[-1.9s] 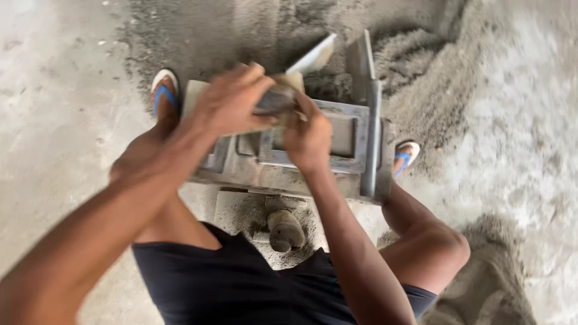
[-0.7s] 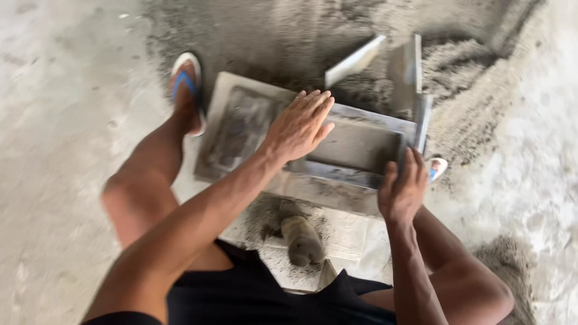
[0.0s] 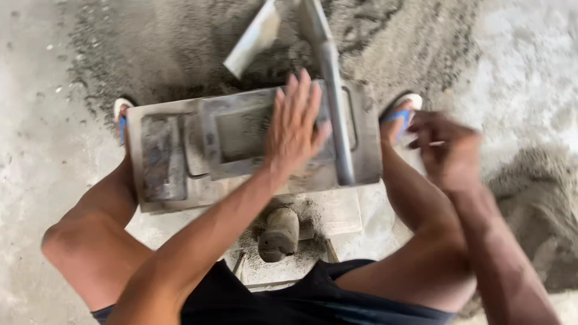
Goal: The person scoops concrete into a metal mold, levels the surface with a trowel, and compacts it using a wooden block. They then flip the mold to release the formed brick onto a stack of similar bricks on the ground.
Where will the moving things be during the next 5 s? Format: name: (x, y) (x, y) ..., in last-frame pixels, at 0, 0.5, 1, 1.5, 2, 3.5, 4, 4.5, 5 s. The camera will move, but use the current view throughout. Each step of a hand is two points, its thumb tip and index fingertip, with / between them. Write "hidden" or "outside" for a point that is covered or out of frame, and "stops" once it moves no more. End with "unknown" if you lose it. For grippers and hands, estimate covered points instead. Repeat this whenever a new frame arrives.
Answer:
flat metal scraper trowel: hidden (476, 235) (422, 258) (455, 254) outside (233, 138) (279, 112) (258, 74) (295, 106)
left hand: (330, 127)/(317, 87) (527, 202)/(515, 207) (515, 228)/(486, 230) (550, 234)/(516, 229) (574, 140)/(539, 128) (201, 128)/(204, 103) (210, 125)/(213, 101) (208, 124)/(211, 100) (116, 153)/(122, 119)
right hand: (426, 136)/(412, 145) (482, 218)/(487, 220) (402, 259)/(402, 262) (434, 248)/(436, 255) (564, 228)/outside (259, 137)/(297, 98) (296, 126)/(318, 72) (294, 92)/(300, 87) (308, 141)/(325, 128)

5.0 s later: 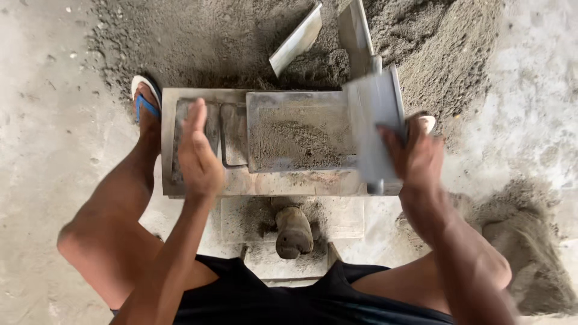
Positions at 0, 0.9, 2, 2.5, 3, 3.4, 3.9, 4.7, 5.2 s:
gray metal press lid: (187, 140) (187, 140) (187, 140) (187, 140) (187, 140) (187, 140) (204, 138) (259, 136) (311, 139)
flat metal scraper trowel: (377, 126) (357, 152) (320, 148) (426, 158) (576, 268) (540, 266) (504, 263) stops
steel rod: (376, 183) (376, 183) (376, 183) (376, 183) (376, 183) (376, 183) (376, 183) (380, 137) (377, 135)
left hand: (196, 140)/(202, 108) (269, 137)/(270, 113) (252, 135)/(258, 104) (374, 144)/(377, 138) (547, 239)/(526, 239) (478, 189)/(485, 178) (229, 142)/(224, 134) (282, 151)/(260, 128) (339, 163)/(330, 136)
right hand: (362, 158)/(380, 149) (355, 152)/(395, 132) (315, 156)/(338, 149) (422, 162)/(452, 151) (567, 273)/outside (537, 210)/(532, 203) (296, 160)/(278, 148) (401, 158)/(393, 162) (404, 155)/(393, 159)

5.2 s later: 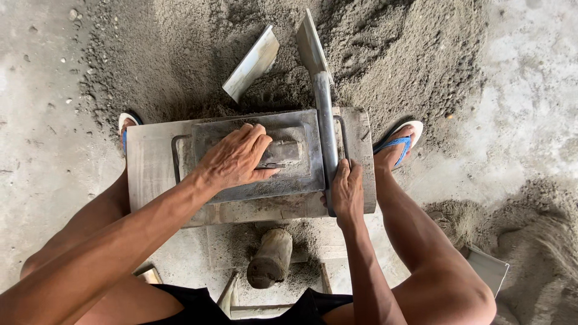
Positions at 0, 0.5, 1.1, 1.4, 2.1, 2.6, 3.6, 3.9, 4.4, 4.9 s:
gray metal press lid: (266, 152) (268, 150) (255, 157) (249, 161) (252, 156) (244, 157) (247, 158) (246, 158) (245, 158) (247, 165)
steel rod: (328, 143) (330, 157) (270, 182) (260, 191) (268, 192) (250, 198) (265, 201) (263, 200) (270, 195) (299, 206)
left hand: (277, 178)/(267, 150) (280, 175)/(270, 142) (260, 186)/(242, 131) (243, 193)/(227, 140) (244, 192)/(229, 142) (239, 191)/(221, 142) (243, 193)/(226, 142) (245, 193)/(227, 142) (245, 191)/(227, 140) (229, 169)/(208, 133)
right hand: (347, 163)/(345, 168) (342, 190)/(348, 181) (257, 184)/(274, 173) (249, 176)/(256, 193) (263, 175)/(268, 187) (257, 169)/(246, 184) (260, 180)/(262, 199) (257, 177)/(259, 196) (266, 176)/(270, 196) (306, 183)/(298, 205)

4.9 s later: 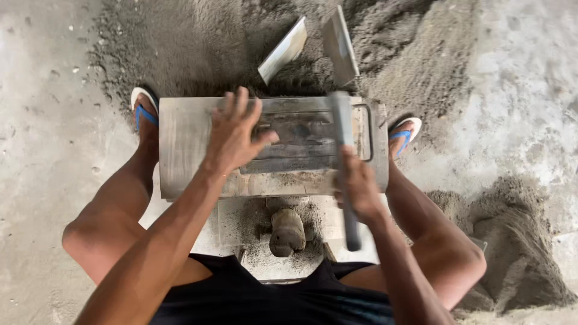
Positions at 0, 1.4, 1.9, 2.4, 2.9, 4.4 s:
rectangular metal mold with handles: (294, 135) (289, 98) (303, 243) (302, 242) (296, 223) (252, 224)
gray metal press lid: (294, 135) (291, 98) (302, 254) (302, 257) (300, 275) (187, 139)
steel rod: (347, 170) (371, 146) stops
left hand: (281, 137)/(257, 105) (215, 86)/(215, 111) (235, 200)/(231, 229) (226, 222)/(232, 246) (244, 211)/(239, 223) (204, 149)/(183, 145)
right hand: (351, 152)/(337, 173) (349, 57)/(345, 60) (380, 226)/(373, 228) (376, 210)/(360, 227) (351, 211)/(344, 216) (202, 134)/(187, 107)

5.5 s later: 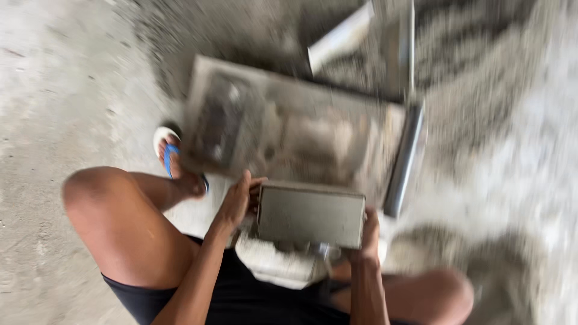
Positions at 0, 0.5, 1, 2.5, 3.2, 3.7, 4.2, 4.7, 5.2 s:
freshly molded concrete brick: (310, 217) hidden outside hidden hidden hidden hidden hidden hidden
black riveted base plate: hidden hidden hidden hidden hidden hidden hidden outside (572, 203)

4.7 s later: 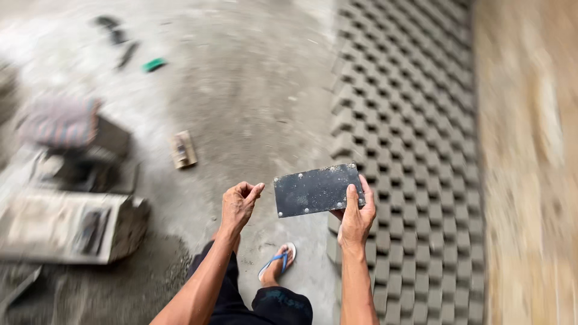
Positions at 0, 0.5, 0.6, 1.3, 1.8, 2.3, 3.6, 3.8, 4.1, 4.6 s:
rectangular metal mold with handles: hidden (311, 199) (311, 199) (311, 199) (311, 199) (311, 199) (311, 199) (305, 200) (307, 205) (297, 170)
black riveted base plate: (318, 190) (314, 178) (311, 172) (307, 165) (306, 168) (289, 145) (292, 162) stops
left hand: (259, 189)/(259, 191) (272, 170)/(275, 180) (271, 161)/(273, 170) (286, 167)/(277, 170) (300, 174)/(284, 175) (282, 150)/(265, 149) (279, 216)/(279, 206) (275, 205)/(269, 207) (274, 210)/(274, 216) (254, 185)/(262, 188)
right hand: (352, 186)/(361, 178) (350, 182)/(355, 175) (352, 178)/(353, 173) (343, 158)/(344, 154) (322, 169)/(325, 158) (307, 143)/(309, 133) (336, 197)/(326, 189) (333, 187)/(334, 178) (333, 189)/(337, 191) (336, 151)/(330, 153)

